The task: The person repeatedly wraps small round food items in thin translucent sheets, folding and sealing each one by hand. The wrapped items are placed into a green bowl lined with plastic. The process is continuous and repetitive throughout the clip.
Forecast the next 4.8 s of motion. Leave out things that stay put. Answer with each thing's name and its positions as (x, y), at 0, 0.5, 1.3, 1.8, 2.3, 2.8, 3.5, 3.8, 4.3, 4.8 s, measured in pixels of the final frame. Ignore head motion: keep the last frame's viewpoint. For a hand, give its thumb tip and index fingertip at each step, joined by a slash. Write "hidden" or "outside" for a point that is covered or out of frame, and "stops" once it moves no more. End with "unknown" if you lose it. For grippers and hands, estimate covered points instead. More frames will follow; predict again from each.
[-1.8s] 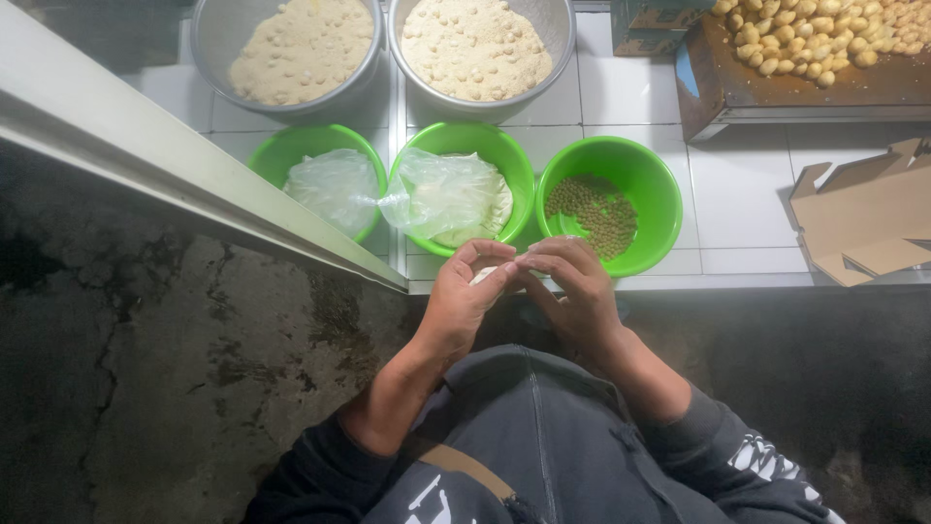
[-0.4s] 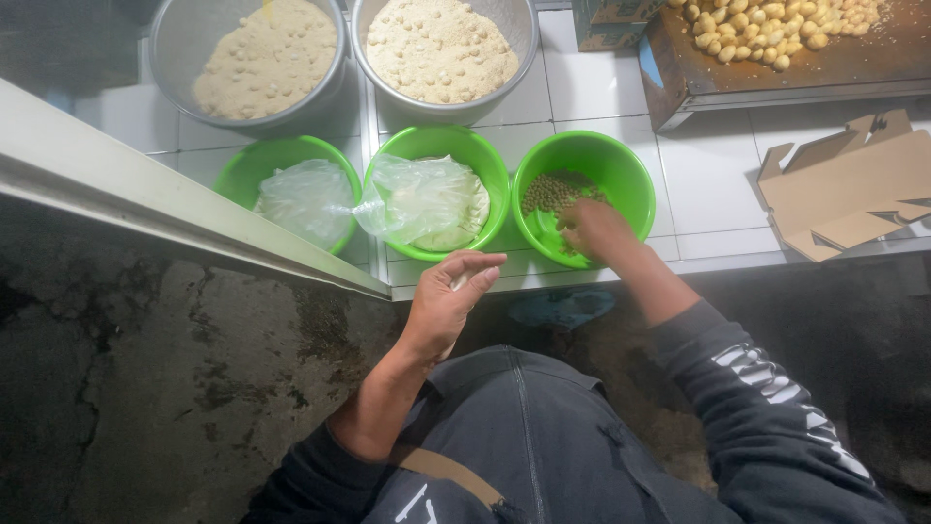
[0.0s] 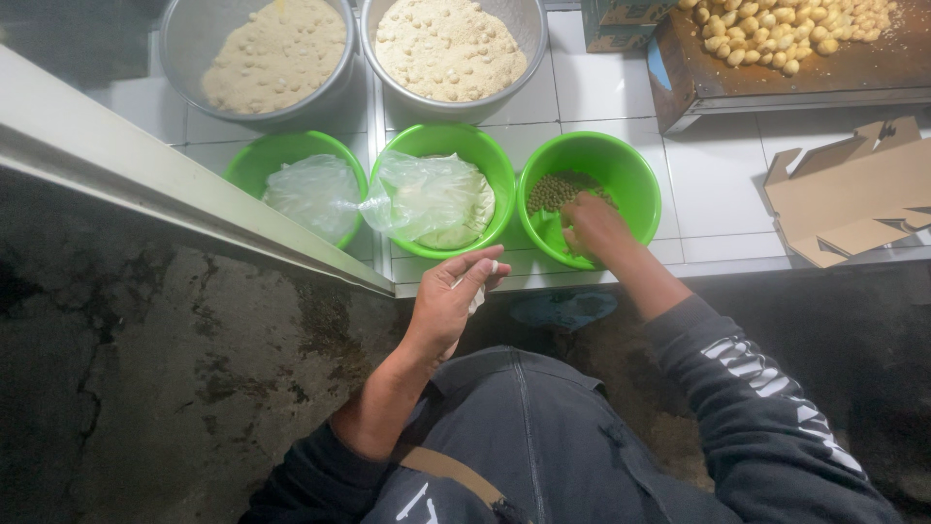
lump of white dough: (476, 298) (480, 296) (500, 307) (496, 308) (475, 296) (478, 265) (479, 293) (475, 298) (465, 298) (456, 298)
left hand: (488, 264)/(500, 249) (497, 263)/(506, 246) (508, 266)/(535, 256) (505, 269)/(527, 252) (503, 287)/(517, 250) (458, 241)/(483, 236) (490, 266)/(500, 261) (487, 265)/(501, 250) (490, 273)/(503, 256) (476, 273)/(485, 257)
right hand: (564, 231)/(565, 221) (507, 275)/(506, 259) (521, 281)/(526, 259) (523, 286)/(518, 263) (543, 195)/(530, 178) (496, 268)/(487, 247) (518, 269)/(512, 253) (533, 260)/(521, 242) (557, 225)/(566, 182) (562, 205)/(565, 195)

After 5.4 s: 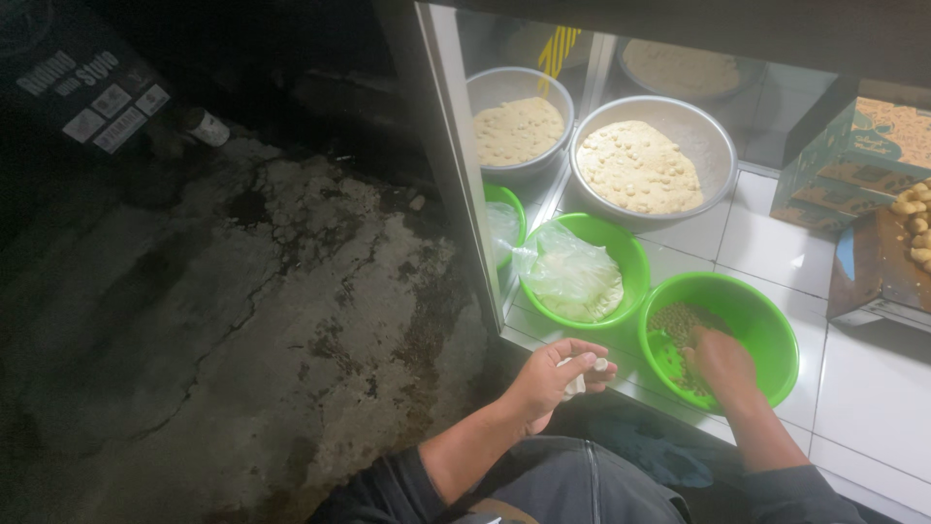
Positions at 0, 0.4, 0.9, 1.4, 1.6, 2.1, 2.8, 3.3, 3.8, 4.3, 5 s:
lump of white dough: (573, 381) (583, 377) (596, 384) (602, 382) (606, 381) (617, 381) (615, 390) (611, 391) (613, 342) (597, 353) (601, 372)
left hand: (592, 356)/(604, 355) (601, 352)/(615, 353) (615, 357)/(629, 359) (619, 354)/(632, 355) (619, 350)/(632, 347) (641, 355)/(655, 354) (636, 356)/(660, 359) (631, 366)/(657, 361) (618, 330)/(643, 333) (592, 317)/(630, 333) (619, 349)/(625, 354)
right hand: (686, 352)/(695, 346) (689, 354)/(697, 345) (683, 360)/(693, 353) (681, 338)/(686, 333) (656, 352)/(657, 340) (659, 366)/(666, 350) (644, 371)/(653, 359) (646, 378)/(653, 359) (639, 337)/(617, 326) (646, 345)/(641, 333) (658, 362)/(654, 350)

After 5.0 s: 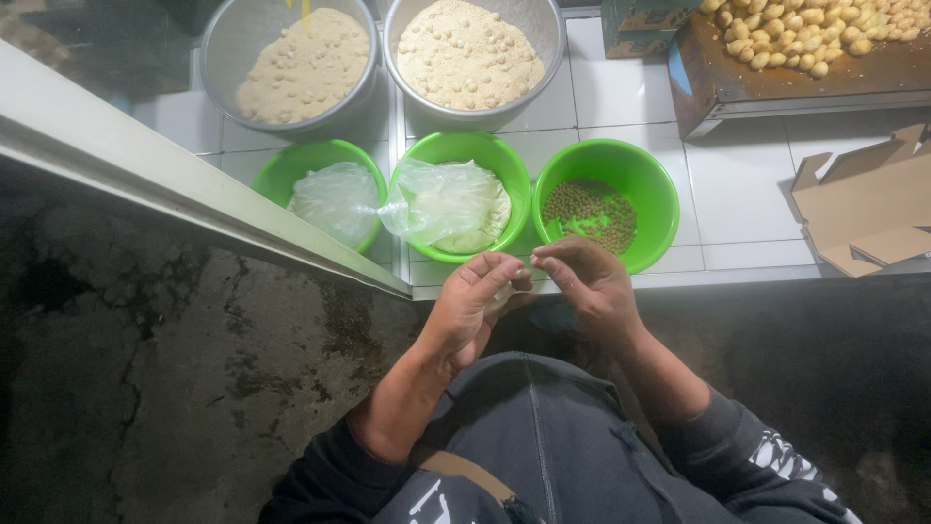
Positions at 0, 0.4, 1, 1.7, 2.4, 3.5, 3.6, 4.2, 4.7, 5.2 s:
lump of white dough: (498, 297) (495, 290) (486, 289) (490, 292) (503, 301) (504, 310) (498, 310) (481, 285) (489, 280) (498, 291)
left hand: (508, 266)/(516, 267) (519, 273)/(533, 258) (497, 257)/(510, 244) (499, 263)/(508, 241) (512, 261)/(527, 254) (505, 267)/(536, 257) (510, 277)/(523, 248) (476, 245)/(509, 245) (509, 264)/(512, 253) (513, 272)/(529, 252)
right hand: (547, 267)/(540, 256) (535, 279)/(538, 265) (570, 208)/(572, 204) (539, 248)/(534, 230) (526, 277)/(527, 259) (549, 209)/(549, 168) (548, 221)/(545, 187) (522, 259)/(514, 246) (520, 273)/(520, 253) (537, 274)/(531, 256)

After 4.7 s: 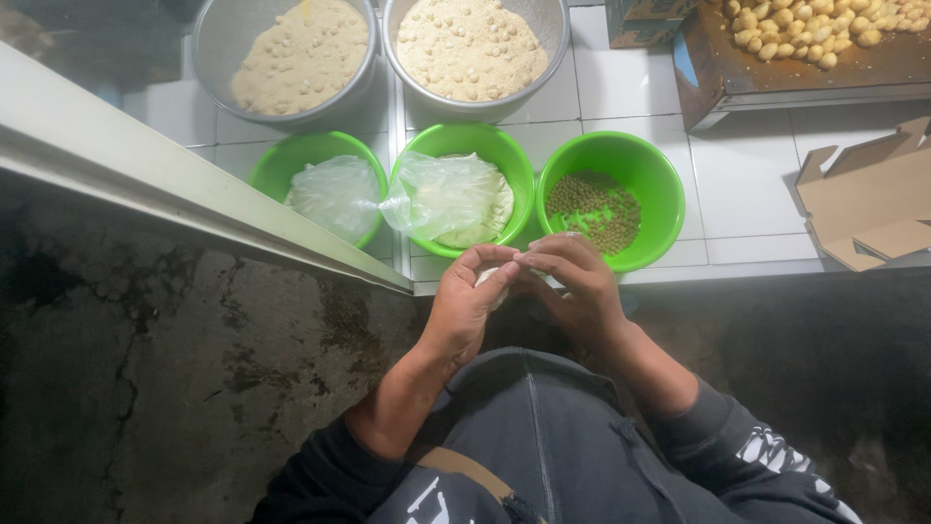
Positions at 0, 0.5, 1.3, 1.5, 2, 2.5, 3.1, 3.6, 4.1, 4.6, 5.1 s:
lump of white dough: (490, 282) (499, 293) (491, 303) (497, 302) (562, 305) (618, 314) (593, 320) (500, 276) (479, 279) (486, 282) (487, 288)
left hand: (511, 266)/(514, 255) (515, 275)/(531, 254) (520, 288)/(528, 273) (506, 269)/(510, 245) (574, 276)/(583, 258) (623, 273)/(642, 257) (605, 285)/(621, 258) (496, 259)/(525, 238) (477, 252)/(508, 245) (510, 271)/(515, 262) (518, 274)/(530, 264)
right hand: (522, 276)/(523, 255) (539, 276)/(533, 258) (568, 231)/(571, 220) (554, 240)/(553, 226) (589, 275)/(595, 259) (634, 280)/(638, 258) (633, 274)/(633, 264) (526, 249)/(503, 243) (523, 253)/(515, 237) (532, 278)/(529, 260) (534, 279)/(528, 262)

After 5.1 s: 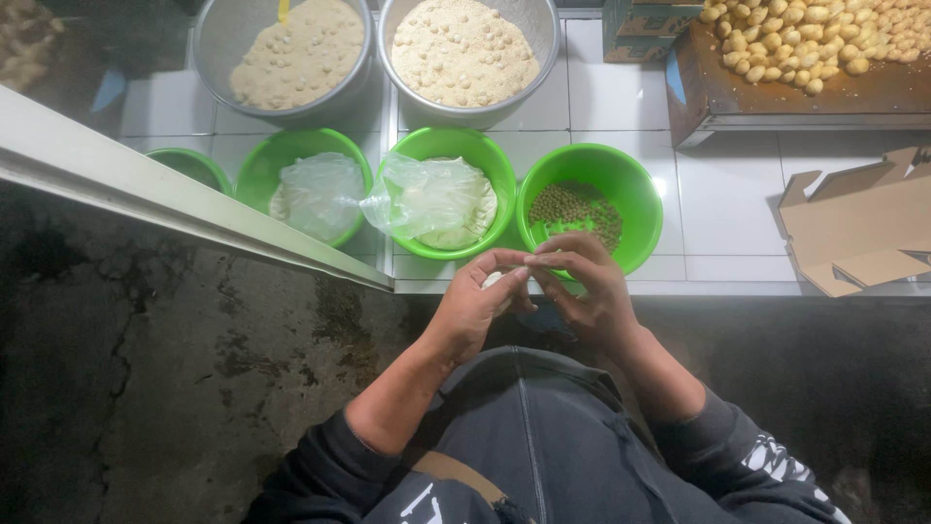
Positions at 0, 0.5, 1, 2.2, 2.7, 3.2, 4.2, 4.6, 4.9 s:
lump of white dough: (493, 284) (486, 288) (476, 290) (494, 304) (488, 300) (491, 304) (483, 291) stops
left hand: (525, 271)/(537, 262) (513, 272)/(524, 257) (507, 279)/(516, 264) (504, 266)/(521, 254) (500, 268)/(515, 243) (495, 262)/(521, 243) (493, 258)/(509, 247) (492, 267)/(504, 261) (493, 269)/(510, 255)
right hand: (541, 277)/(535, 259) (573, 206)/(573, 197) (551, 230)/(558, 221) (517, 277)/(521, 259) (517, 283)/(508, 261) (539, 158)/(543, 114) (506, 269)/(499, 250) (522, 262)/(515, 247) (528, 259)/(521, 244)

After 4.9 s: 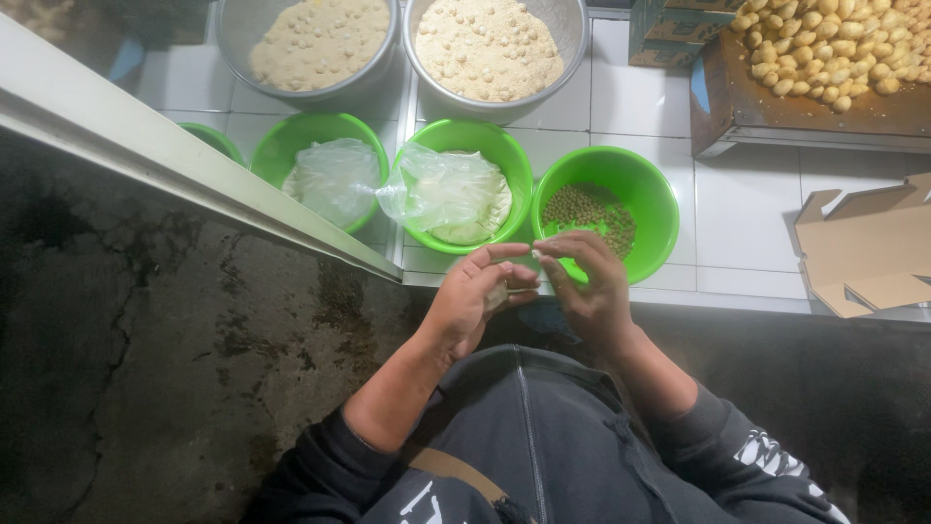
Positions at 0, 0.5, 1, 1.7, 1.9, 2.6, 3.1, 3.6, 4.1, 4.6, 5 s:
lump of white dough: (495, 295) (488, 299) (485, 295) (499, 302) (499, 303) (498, 307) (505, 315) (466, 269) (487, 292) (488, 295) (492, 297)
left hand: (506, 267)/(523, 254) (507, 267)/(521, 255) (499, 263)/(509, 248) (512, 266)/(526, 256) (509, 262)/(520, 256) (509, 274)/(521, 254) (513, 274)/(541, 266) (482, 250)/(484, 222) (498, 258)/(516, 249) (497, 263)/(509, 263) (511, 270)/(526, 257)
right hand: (543, 259)/(537, 244) (570, 221)/(572, 215) (555, 227)/(561, 218) (528, 272)/(529, 257) (521, 281)/(531, 246) (527, 285)/(522, 265) (566, 163)/(582, 111) (495, 270)/(490, 250) (519, 270)/(516, 246) (540, 258)/(531, 240) (538, 269)/(532, 255)

